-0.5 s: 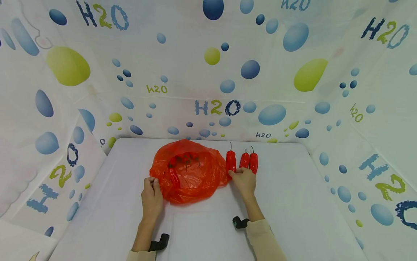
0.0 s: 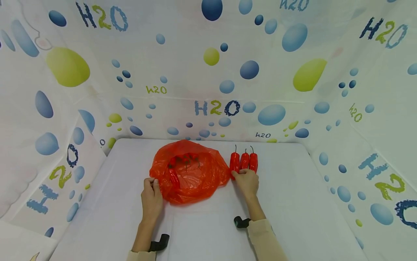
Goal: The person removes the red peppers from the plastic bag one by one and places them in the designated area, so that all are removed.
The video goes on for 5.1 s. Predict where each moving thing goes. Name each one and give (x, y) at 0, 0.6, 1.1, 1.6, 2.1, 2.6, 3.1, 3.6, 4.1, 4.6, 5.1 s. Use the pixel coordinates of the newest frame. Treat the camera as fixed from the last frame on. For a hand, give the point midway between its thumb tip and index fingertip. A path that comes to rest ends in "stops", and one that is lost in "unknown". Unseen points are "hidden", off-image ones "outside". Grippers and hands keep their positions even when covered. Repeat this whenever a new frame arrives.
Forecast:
red chili pepper: (235, 164) (238, 165) (240, 166) (243, 166) stops
red chili pepper: (245, 162) (246, 162) (247, 162) (250, 162) (253, 162) stops
red chili pepper: (253, 163) (254, 163) (255, 163) (258, 163) (261, 163) stops
right hand: (231, 172) (234, 173) (237, 173) (242, 172) (245, 173) (246, 172) (247, 168) (236, 163) (220, 164) (203, 168) (190, 176)

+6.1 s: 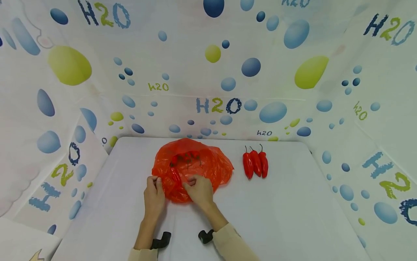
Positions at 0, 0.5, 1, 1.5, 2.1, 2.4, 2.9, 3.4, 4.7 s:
red chili pepper: (176, 176) (176, 176) (176, 176) (176, 176) (176, 175) (178, 173) (183, 172) (189, 169) (200, 165)
right hand: (180, 182) (177, 184) (175, 186) (174, 190) (176, 187) (177, 184) (183, 182) (187, 179) (200, 175)

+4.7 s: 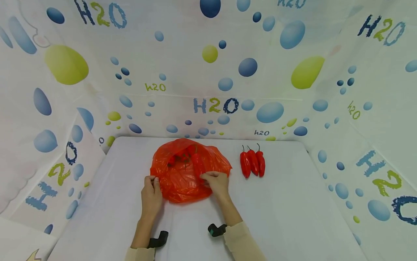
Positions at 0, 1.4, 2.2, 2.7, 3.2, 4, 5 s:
red chili pepper: (197, 165) (216, 160) (230, 161) (236, 162) stops
right hand: (197, 174) (214, 169) (227, 168) (233, 169) (235, 170) (238, 170) (232, 162)

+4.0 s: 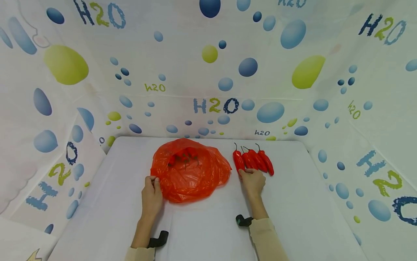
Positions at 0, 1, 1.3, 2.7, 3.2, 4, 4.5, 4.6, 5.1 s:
right hand: (238, 170) (232, 161) (225, 160) (196, 161) (192, 158) stops

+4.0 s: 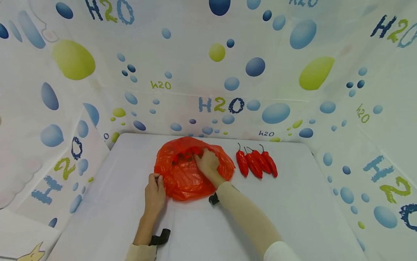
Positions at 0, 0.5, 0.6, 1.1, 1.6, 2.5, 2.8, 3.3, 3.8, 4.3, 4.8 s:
red chili pepper: (197, 151) (197, 151) (197, 150) (197, 151) (198, 152) (202, 153) (204, 155) (209, 157) (220, 160) (232, 164) (246, 170)
right hand: (194, 154) (194, 155) (194, 155) (195, 155) (197, 156) (201, 159) (203, 161) (208, 164) (220, 169) (232, 174) (245, 180)

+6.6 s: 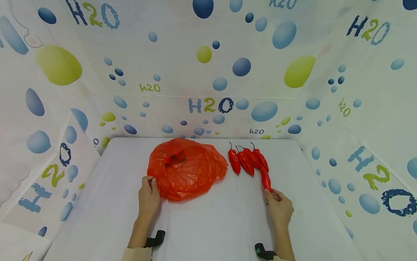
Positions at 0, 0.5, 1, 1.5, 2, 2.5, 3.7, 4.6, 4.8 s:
right hand: (264, 189) (267, 192) (267, 192) (268, 192) (270, 189) (254, 180) (207, 165) (187, 161) (184, 160)

